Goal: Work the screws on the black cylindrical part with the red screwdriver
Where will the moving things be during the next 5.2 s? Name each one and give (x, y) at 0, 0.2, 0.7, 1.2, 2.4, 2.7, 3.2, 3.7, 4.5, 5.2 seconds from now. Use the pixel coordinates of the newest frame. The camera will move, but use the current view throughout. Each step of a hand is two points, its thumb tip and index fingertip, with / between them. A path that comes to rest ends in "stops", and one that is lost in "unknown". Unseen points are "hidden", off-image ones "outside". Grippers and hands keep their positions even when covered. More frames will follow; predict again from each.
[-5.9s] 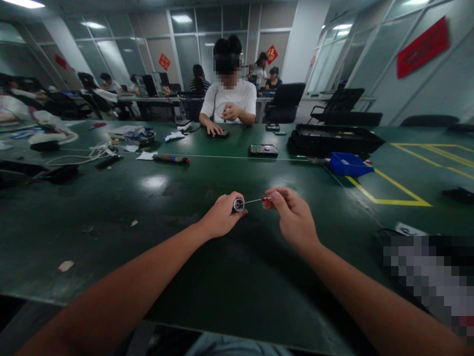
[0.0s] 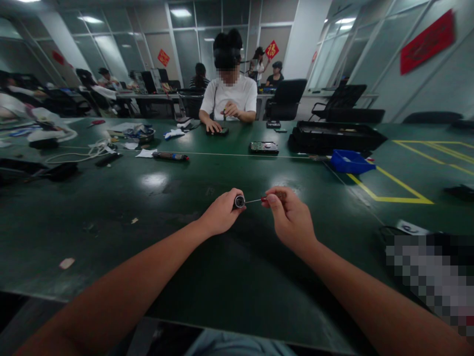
black cylindrical part: (238, 202) (238, 203) (239, 204) (237, 202) (238, 206) (236, 202) (236, 203) (241, 209) (243, 213) (237, 201)
red screwdriver: (265, 199) (264, 200) (263, 202) (266, 199) (268, 202) (268, 198) (254, 226) (263, 212) (265, 210) (265, 205)
small round metal insert: (240, 201) (240, 202) (241, 203) (239, 201) (242, 222) (242, 222) (242, 226) (245, 209) (247, 212) (239, 200)
left hand: (244, 207)/(244, 202) (244, 207)/(244, 202) (244, 208)/(245, 204) (243, 208)/(243, 204) (241, 209)/(242, 207) (239, 207)/(240, 203) (239, 208)/(239, 204) (246, 213)/(248, 209) (251, 217)/(255, 212) (247, 207)/(245, 200)
right hand: (269, 196)/(266, 194) (269, 196)/(265, 195) (265, 200)/(261, 198) (270, 194)/(266, 194) (270, 194)/(268, 196) (265, 201)/(260, 200) (246, 231)/(244, 227) (252, 208)/(250, 211) (253, 209)/(255, 207) (271, 201)/(269, 194)

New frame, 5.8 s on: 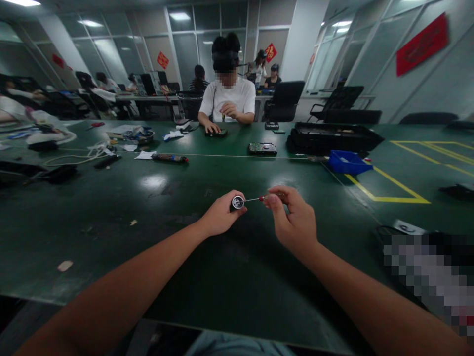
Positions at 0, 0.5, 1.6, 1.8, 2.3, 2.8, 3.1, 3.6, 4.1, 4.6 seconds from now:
red screwdriver: (264, 198) (262, 199) (261, 206) (262, 202) (273, 194) (262, 203) (263, 203) (262, 200) (271, 192) (262, 199)
right hand: (270, 196)/(268, 191) (270, 199)/(266, 194) (262, 207)/(257, 205) (267, 201)/(262, 195) (285, 184)/(275, 189) (262, 201)/(264, 202) (261, 203)/(263, 202) (268, 198)/(264, 193) (280, 185)/(273, 188) (266, 196)/(265, 196)

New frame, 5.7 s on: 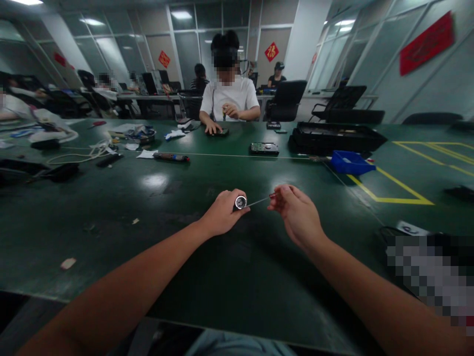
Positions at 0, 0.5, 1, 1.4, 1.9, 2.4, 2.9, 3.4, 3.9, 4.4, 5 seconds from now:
red screwdriver: (273, 196) (268, 198) (268, 197) (265, 205) (264, 206) (266, 199) (271, 198) (267, 200) (267, 198) (265, 204) (267, 198)
right hand: (281, 185)/(275, 190) (276, 193)/(272, 191) (276, 192)/(272, 192) (261, 204)/(269, 206) (266, 207)/(259, 205) (271, 196)/(267, 196) (280, 190)/(274, 194) (272, 195)/(268, 196) (273, 192)/(269, 195) (266, 202)/(263, 201) (274, 190)/(269, 193)

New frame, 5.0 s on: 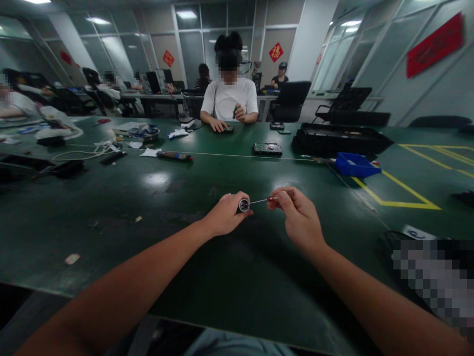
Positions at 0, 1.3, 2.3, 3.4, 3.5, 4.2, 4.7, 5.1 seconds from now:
red screwdriver: (271, 199) (267, 208) (270, 199) (270, 206) (269, 206) (267, 206) (271, 200) (279, 195)
right hand: (279, 190)/(273, 194) (270, 206)/(264, 206) (276, 196)/(273, 194) (264, 204)/(274, 210) (263, 206)/(273, 211) (266, 210)/(261, 198) (276, 194)/(272, 196) (286, 186)/(281, 191)

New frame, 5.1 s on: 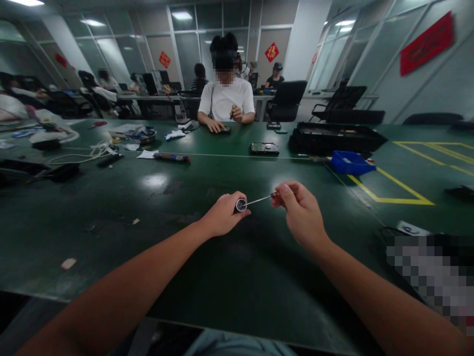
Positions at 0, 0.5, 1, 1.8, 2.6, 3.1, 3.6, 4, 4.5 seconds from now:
red screwdriver: (274, 194) (265, 201) (265, 207) (271, 195) (264, 205) (268, 198) (267, 197) (267, 201) (265, 206)
right hand: (281, 185)/(276, 190) (266, 199)/(267, 199) (265, 207)/(261, 207) (278, 188)/(273, 191) (263, 207)/(260, 206) (275, 188)/(269, 194) (272, 190)/(269, 193) (264, 197)/(269, 202) (262, 205)/(258, 209)

